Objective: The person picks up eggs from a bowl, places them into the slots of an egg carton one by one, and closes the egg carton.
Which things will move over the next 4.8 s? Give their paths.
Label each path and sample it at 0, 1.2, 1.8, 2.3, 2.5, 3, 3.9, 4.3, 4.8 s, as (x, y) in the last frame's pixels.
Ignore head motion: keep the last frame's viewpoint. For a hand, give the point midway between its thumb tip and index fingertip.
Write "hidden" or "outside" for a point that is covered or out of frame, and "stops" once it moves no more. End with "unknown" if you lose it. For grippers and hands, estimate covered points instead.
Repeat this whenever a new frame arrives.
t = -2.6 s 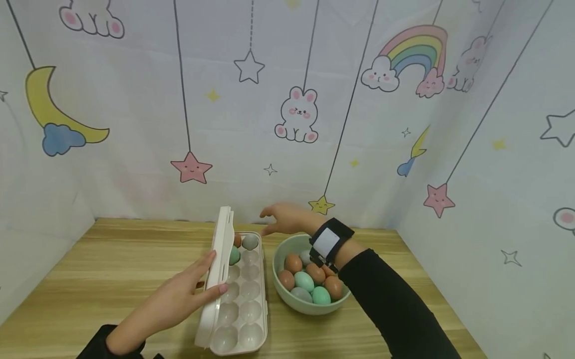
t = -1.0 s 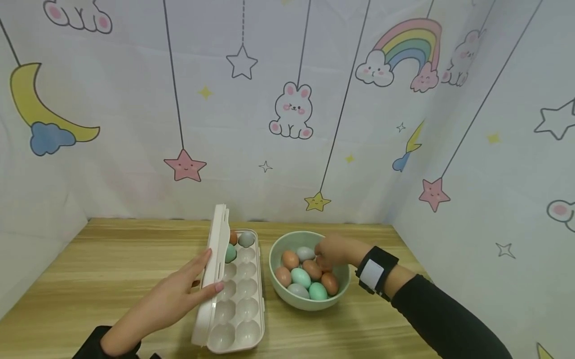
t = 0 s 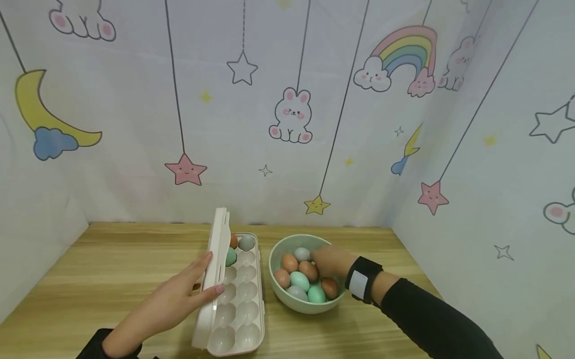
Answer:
brown egg: hidden (298, 240) (267, 234) (250, 243) (246, 248) (245, 257) stops
right hand: (310, 268) (289, 238) (260, 231) (245, 241) (242, 247) (236, 254) stops

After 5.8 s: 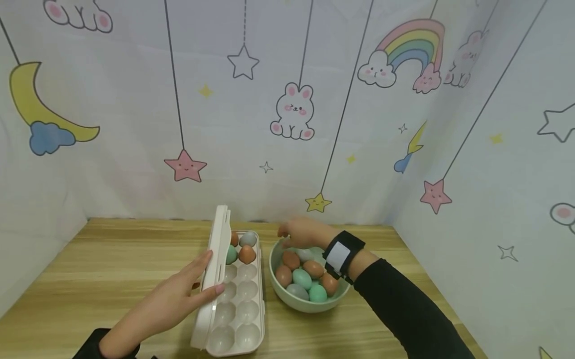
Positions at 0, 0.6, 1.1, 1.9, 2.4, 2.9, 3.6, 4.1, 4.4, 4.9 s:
brown egg: (291, 260) (290, 261) (292, 260) (295, 259) (296, 253) (288, 246) (257, 247) (235, 263) (231, 270) (229, 274)
right hand: (275, 241) (285, 259) (286, 262) (291, 261) (287, 248) (279, 240) (250, 240) (227, 261) (219, 265) (220, 270)

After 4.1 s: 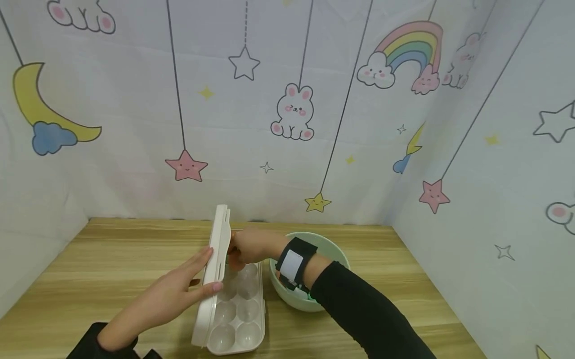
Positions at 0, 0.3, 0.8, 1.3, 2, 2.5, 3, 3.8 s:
brown egg: (236, 261) (231, 268) stops
right hand: (228, 260) (220, 264) (221, 269) (220, 268) (231, 257) (254, 244) (285, 243) (300, 254)

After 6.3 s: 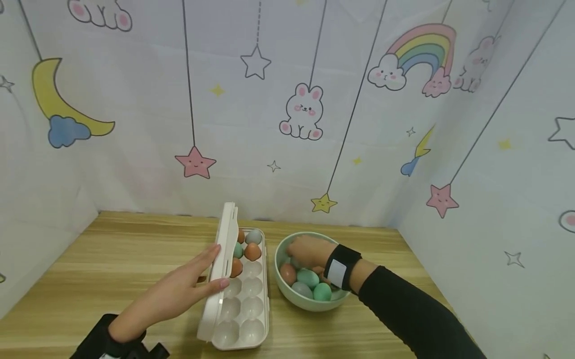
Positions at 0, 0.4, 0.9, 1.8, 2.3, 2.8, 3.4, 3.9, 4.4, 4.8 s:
grey egg: (296, 260) (292, 248) (272, 244) (252, 267) stops
right hand: (291, 259) (287, 247) (267, 245) (246, 263) (247, 262) (254, 251) (281, 246) (302, 260) (309, 269) (310, 265)

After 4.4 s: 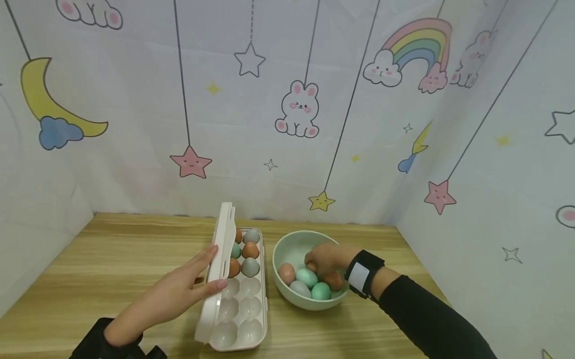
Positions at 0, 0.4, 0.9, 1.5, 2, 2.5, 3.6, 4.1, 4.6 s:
brown egg: (314, 265) (315, 264) (315, 258) (311, 254) (305, 249) (288, 246) (239, 271) (229, 289) (229, 289)
right hand: (307, 268) (308, 263) (308, 259) (302, 255) (296, 249) (281, 246) (237, 273) (223, 287) (223, 286)

